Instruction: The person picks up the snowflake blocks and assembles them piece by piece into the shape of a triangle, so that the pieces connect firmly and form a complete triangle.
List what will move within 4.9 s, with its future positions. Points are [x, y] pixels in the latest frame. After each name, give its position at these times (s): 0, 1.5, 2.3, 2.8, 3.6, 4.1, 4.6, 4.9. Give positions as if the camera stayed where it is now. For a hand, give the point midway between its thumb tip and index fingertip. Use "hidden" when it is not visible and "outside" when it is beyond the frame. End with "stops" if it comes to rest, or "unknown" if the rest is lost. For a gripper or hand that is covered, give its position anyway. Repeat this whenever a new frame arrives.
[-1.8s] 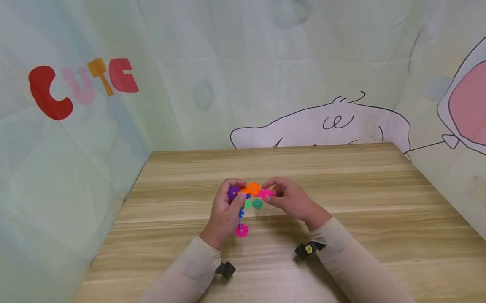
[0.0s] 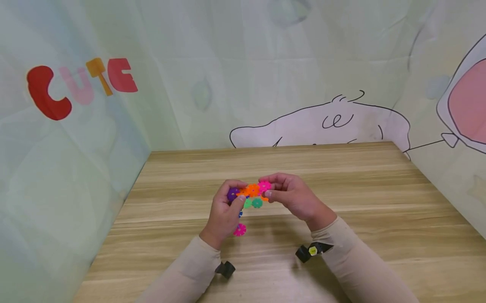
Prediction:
orange snowflake block: [274, 192] [274, 192] [276, 197] [281, 204] [274, 183] [270, 185] stops
right hand: [253, 187] [260, 191] [266, 197] [274, 204] [262, 182] [259, 185] [261, 180] [261, 191]

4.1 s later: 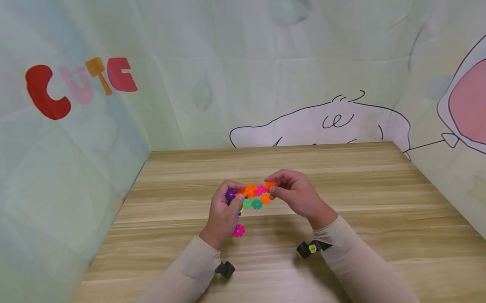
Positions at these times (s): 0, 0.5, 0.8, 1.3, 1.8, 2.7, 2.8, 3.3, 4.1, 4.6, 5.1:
orange snowflake block: [266, 199] [266, 199] [266, 199] [266, 199] [273, 210] [276, 181] stops
right hand: [258, 185] [261, 180] [261, 191] [257, 203] [264, 210] [264, 183] stops

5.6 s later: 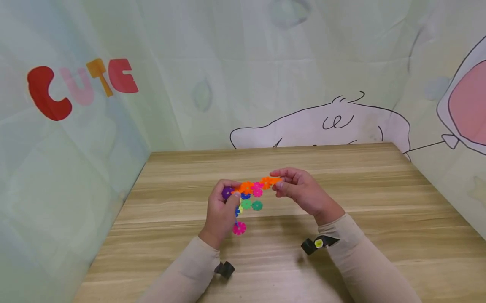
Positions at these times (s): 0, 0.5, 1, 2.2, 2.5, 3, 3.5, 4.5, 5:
multicolored snowflake block assembly: [243, 189] [244, 189] [249, 192] [247, 193] [245, 197] [242, 207] [242, 206] [242, 210] [244, 216]
pink snowflake block: [257, 188] [258, 191] [262, 193] [266, 191] [262, 197] [257, 207] [257, 206] [256, 210] [260, 216]
orange snowflake block: [267, 183] [268, 186] [271, 190] hidden hidden [266, 209] [266, 207] [266, 208] [270, 215]
orange snowflake block: [276, 180] [278, 187] [279, 190] [285, 188] hidden hidden hidden [277, 208] [282, 216]
left hand: [231, 188] [230, 187] [234, 188] [227, 179] [229, 180] [224, 178] [221, 178] [216, 179] [219, 184]
right hand: [264, 180] [257, 182] [252, 192] [256, 187] [251, 190] [247, 199] [247, 198] [257, 190] [257, 210]

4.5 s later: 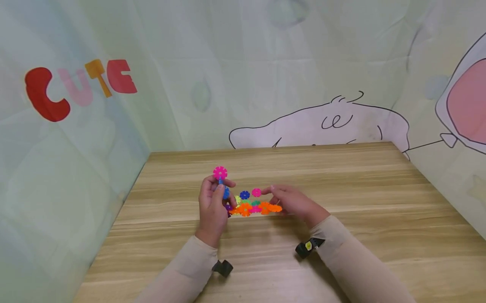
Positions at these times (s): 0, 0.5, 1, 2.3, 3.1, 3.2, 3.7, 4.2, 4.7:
multicolored snowflake block assembly: [241, 210] [244, 216] [244, 216] [247, 219] [249, 226] [249, 227] [245, 223] stops
pink snowflake block: [255, 210] [259, 216] [259, 215] [262, 219] [266, 227] [265, 227] [261, 223] stops
orange snowflake block: [265, 208] [269, 215] [269, 214] [273, 218] [277, 227] [277, 227] [272, 224] stops
orange snowflake block: [276, 208] [281, 216] [280, 215] [282, 219] [286, 230] [285, 230] [280, 226] [280, 229] [279, 230]
teal snowflake block: [256, 204] [256, 204] hidden [260, 185] [255, 191] [255, 191] [251, 189] stops
left hand: [215, 179] [218, 184] [215, 181] [223, 182] [234, 190] [234, 190] [230, 188] stops
right hand: [256, 190] [256, 210] [261, 213] [252, 185] [246, 191] [246, 192] [242, 190] stops

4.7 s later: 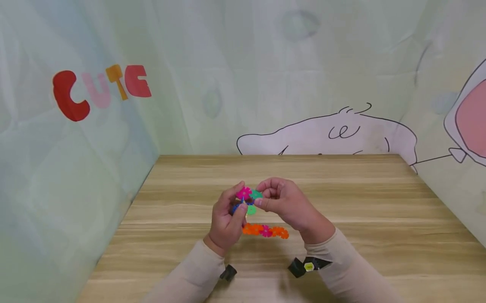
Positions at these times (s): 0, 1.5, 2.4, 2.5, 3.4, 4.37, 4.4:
orange snowflake block: [276, 231] [278, 236] [276, 227] stops
orange snowflake block: [285, 235] [286, 240] [287, 229] stops
teal snowflake block: [256, 195] [259, 196] [246, 186] stops
pale yellow snowflake block: [244, 212] [244, 212] [244, 212] [244, 212] [264, 215] [264, 186] [264, 185]
left hand: [237, 193] [241, 195] [226, 185] stops
right hand: [248, 196] [248, 197] [242, 203] [240, 207] [258, 211] [256, 186] [256, 184]

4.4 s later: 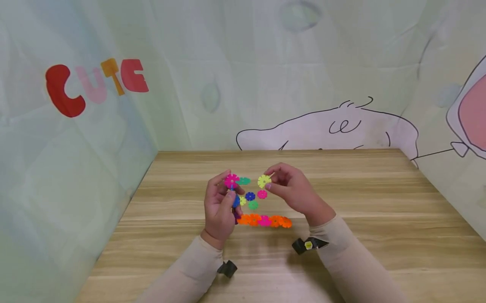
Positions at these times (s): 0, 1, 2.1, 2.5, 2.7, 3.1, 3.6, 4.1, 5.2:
teal snowflake block: [244, 181] [250, 186] [249, 187] [247, 190] [248, 191] [248, 192] [248, 192] [242, 187] [244, 191]
pale yellow snowflake block: [264, 182] [261, 184] [260, 186] [258, 188] [258, 189] [259, 189] [257, 189] stops
pink snowflake block: [262, 194] [262, 194] [262, 194] [262, 194] [262, 194] [262, 194] [262, 194] [262, 194] [274, 207]
left hand: [223, 181] [230, 184] [230, 185] [236, 188] [239, 190] [239, 190] [241, 189] [234, 185] [235, 188]
right hand: [255, 181] [253, 183] [252, 185] [251, 186] [250, 187] [250, 188] [250, 188] [255, 183] [266, 208]

